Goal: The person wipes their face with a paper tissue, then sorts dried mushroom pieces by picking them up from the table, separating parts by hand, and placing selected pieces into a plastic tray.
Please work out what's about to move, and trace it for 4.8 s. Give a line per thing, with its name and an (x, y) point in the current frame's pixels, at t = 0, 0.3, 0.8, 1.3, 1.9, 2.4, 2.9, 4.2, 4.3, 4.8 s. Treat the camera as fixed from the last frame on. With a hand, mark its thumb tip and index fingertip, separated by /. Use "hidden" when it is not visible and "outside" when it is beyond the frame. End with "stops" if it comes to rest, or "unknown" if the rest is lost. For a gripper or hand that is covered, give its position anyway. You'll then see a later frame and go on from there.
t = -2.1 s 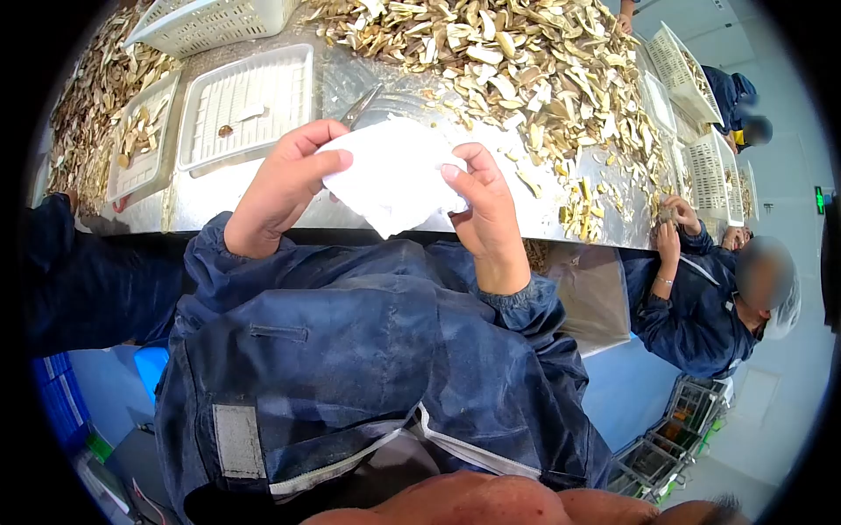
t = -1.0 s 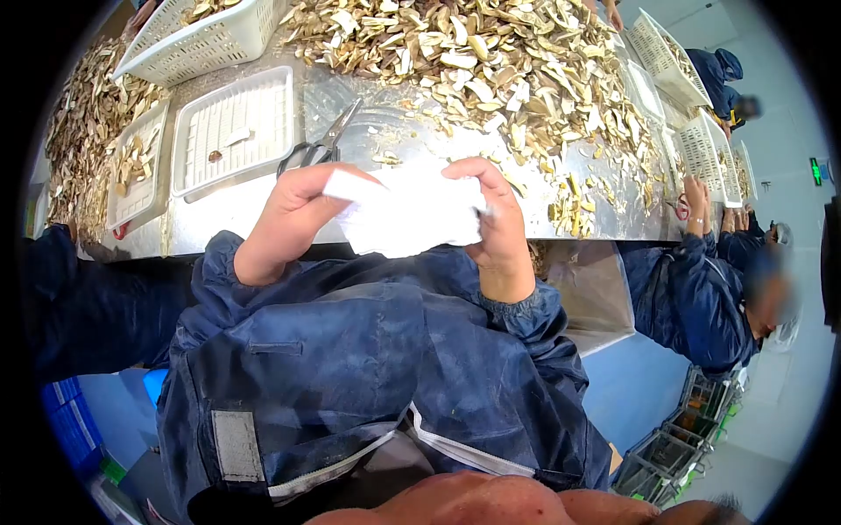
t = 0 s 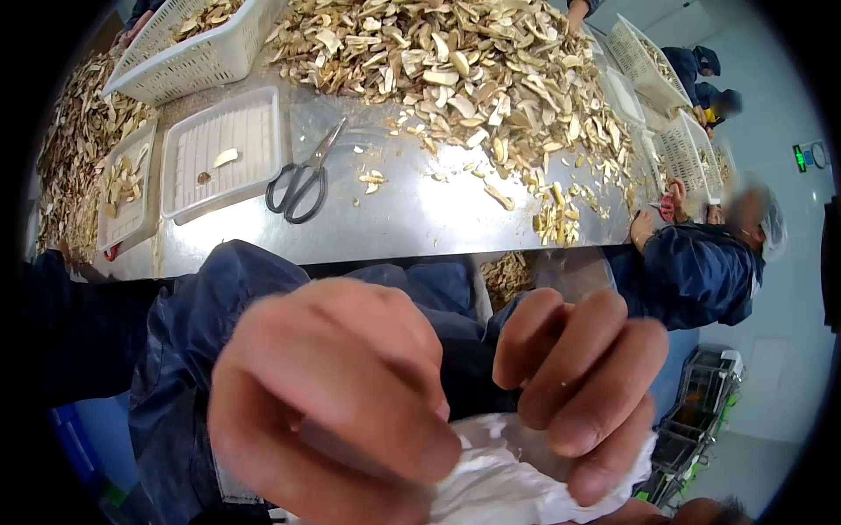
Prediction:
white paper tissue: (506, 472) (485, 495) outside (513, 519) outside outside (512, 516) (437, 203) (436, 199) (447, 205)
left hand: outside/(427, 515) outside/(409, 523) (385, 504)/(374, 491) (426, 505)/(434, 507) (438, 518)/(464, 505) outside/(453, 514) (461, 505)/(430, 481) (395, 168)/(412, 163) (387, 164)/(404, 159) (411, 197)/(426, 171)
right hand: (612, 513)/(580, 508) (553, 507)/(554, 519) outside (472, 515)/(476, 515) (447, 518)/(464, 507) (416, 516)/(448, 492) (507, 506)/(509, 460) (478, 202)/(450, 182) (488, 198)/(460, 175) (409, 227)/(429, 180)

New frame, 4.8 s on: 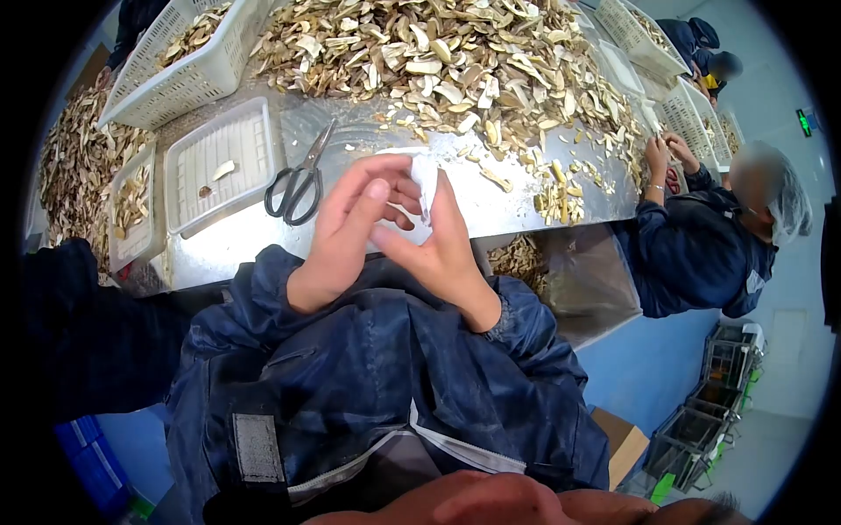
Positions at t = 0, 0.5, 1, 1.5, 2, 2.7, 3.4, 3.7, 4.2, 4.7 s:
white paper tissue: (423, 190) (424, 266) (513, 480) (517, 474) (487, 467) (497, 446) (571, 470) (546, 423) (513, 362) hidden
left hand: (384, 186)/(399, 159) (392, 243)/(399, 225) outside/(416, 473) (467, 492)/(455, 476) (444, 476)/(429, 457) (482, 424)/(474, 452) (420, 330)/(442, 338) (419, 324)/(438, 333) (392, 280)/(437, 264) (412, 369)/(410, 361)
right hand: (387, 216)/(404, 167) (463, 266)/(467, 244) (537, 508)/(541, 462) (516, 505)/(505, 457) (575, 464)/(511, 454) (458, 449)/(490, 431) (567, 464)/(576, 441) (536, 469)/(532, 443) (504, 363)/(515, 344) (461, 353)/(452, 346)

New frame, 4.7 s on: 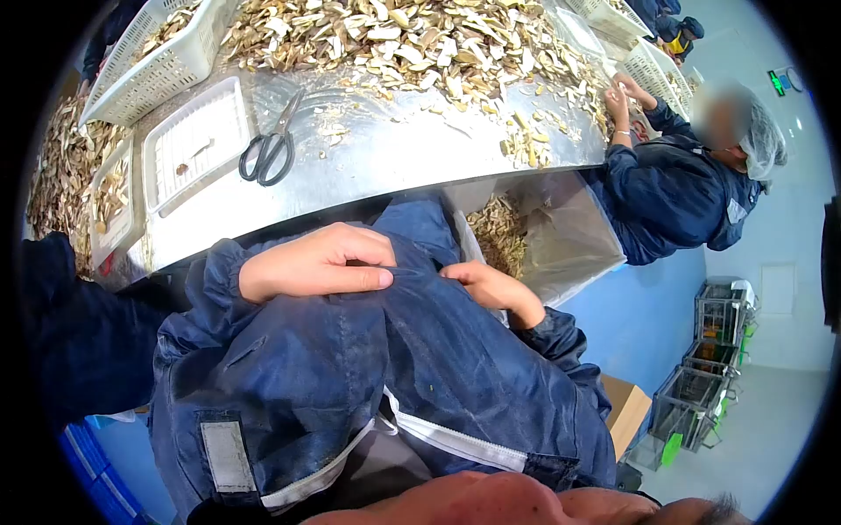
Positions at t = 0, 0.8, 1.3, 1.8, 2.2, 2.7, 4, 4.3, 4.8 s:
long dried mushroom slice: (457, 127) (457, 127) (457, 127) (458, 115) (437, 111) (436, 114) (426, 114) hidden hidden
left hand: (387, 285)/(385, 282) (379, 286)/(378, 291) (394, 180)/(400, 192) (427, 139)/(434, 136) (422, 135)/(430, 136) (421, 131)/(428, 136) (415, 128)/(422, 132) (413, 127)/(423, 130) (424, 96)/(445, 112)
right hand: (443, 293)/(433, 288) (441, 313)/(427, 299) (477, 135)/(483, 129) (462, 129)/(462, 132) (447, 119)/(443, 130) (444, 122)/(439, 129) (480, 122)/(481, 118) (510, 96)/(514, 100) (455, 117)/(453, 120)

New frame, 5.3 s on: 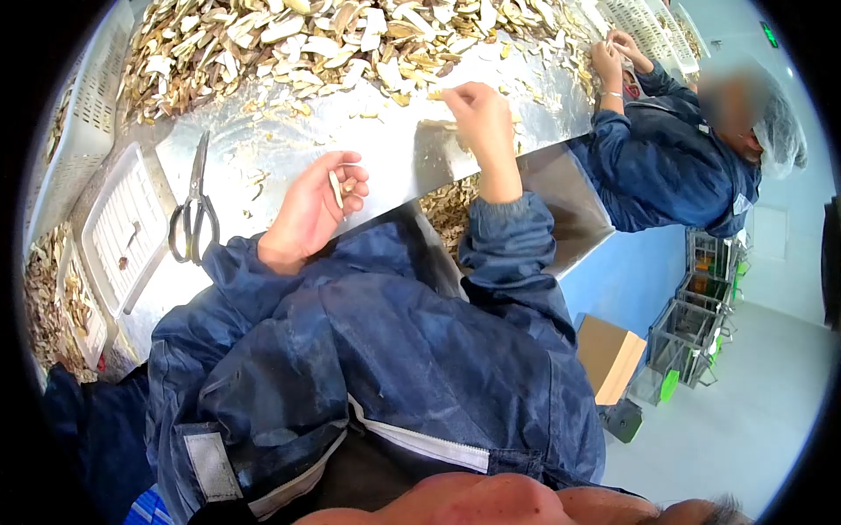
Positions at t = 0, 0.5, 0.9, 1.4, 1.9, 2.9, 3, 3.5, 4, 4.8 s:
bunch of dried mushroom pieces: (338, 189) (330, 198) (328, 204) (335, 179) (328, 198) (327, 201) (332, 202) (332, 204) (336, 197) (330, 202)
small yellowish mushroom piece: hidden hidden hidden hidden hidden hidden hidden (446, 84) (439, 101) (353, 170)
left hand: (334, 153)/(357, 160) (333, 163)/(349, 163) (335, 174)/(346, 169) (311, 141)/(352, 143) (330, 162)/(345, 169) (330, 165)/(345, 173) (333, 163)/(350, 171) (332, 169)/(349, 171) (332, 162)/(352, 170) (339, 167)/(351, 164)
right hand: (444, 97)/(450, 100) (449, 98)/(453, 94) (425, 98)/(429, 98) (379, 144)/(375, 147) (442, 83)/(446, 75) (427, 91)/(434, 86) (426, 96)/(435, 90) (451, 71)/(469, 72) (440, 98)/(433, 88) (354, 168)/(350, 161)

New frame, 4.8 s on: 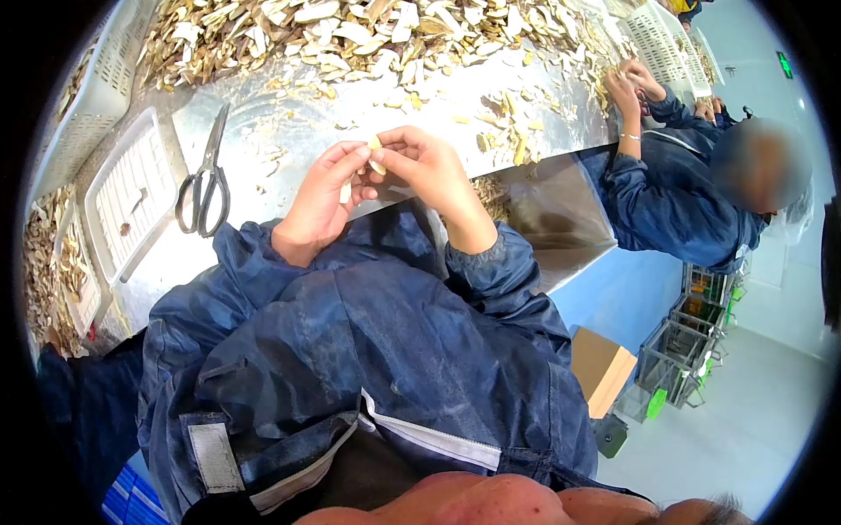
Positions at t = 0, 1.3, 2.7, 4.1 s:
bunch of dried mushroom pieces: (350, 184) (350, 178) (341, 177) (125, 204)
left hand: (364, 150)/(375, 149) (352, 146)/(366, 146) (325, 143)/(352, 146) (198, 182)/(191, 158)
right hand: (378, 152)/(373, 146) (435, 80)/(444, 79) (387, 80)/(410, 85) (428, 83)/(437, 75)

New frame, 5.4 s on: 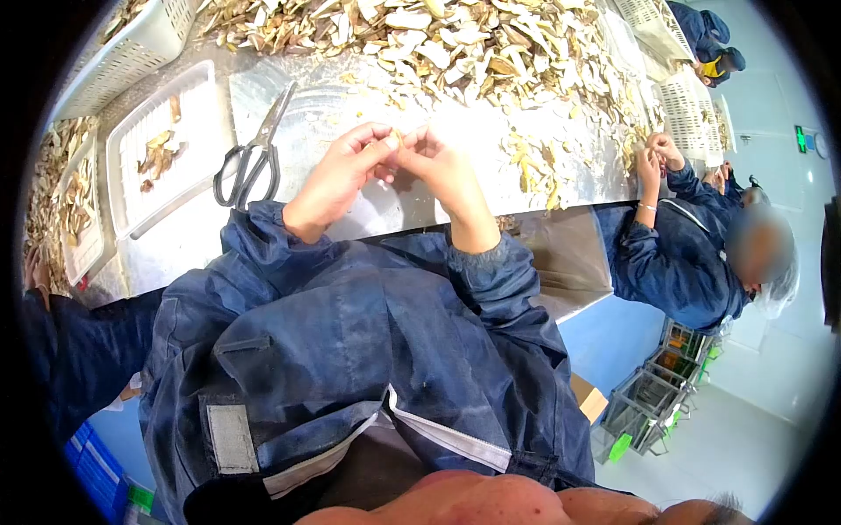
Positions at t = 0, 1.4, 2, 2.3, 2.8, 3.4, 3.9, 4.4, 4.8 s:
bunch of pale dried mushroom pieces: (396, 142) (384, 171) (410, 142) (398, 139) (398, 145) (403, 159) (397, 143) (394, 136) (388, 139)
left hand: (389, 138)/(400, 136) (382, 147)/(401, 149) (408, 125)/(422, 122) (399, 114)/(423, 118) (401, 124)/(414, 124) (418, 138)/(425, 146) (405, 120)/(419, 123) (387, 109)/(411, 116) (386, 114)/(406, 121)
right hand: (395, 150)/(402, 151) (486, 108)/(492, 103) (486, 115)/(492, 109) (468, 107)/(468, 100) (464, 122)/(472, 119) (427, 145)/(425, 151) (465, 102)/(475, 96) (453, 109)/(453, 113) (453, 123)/(464, 121)

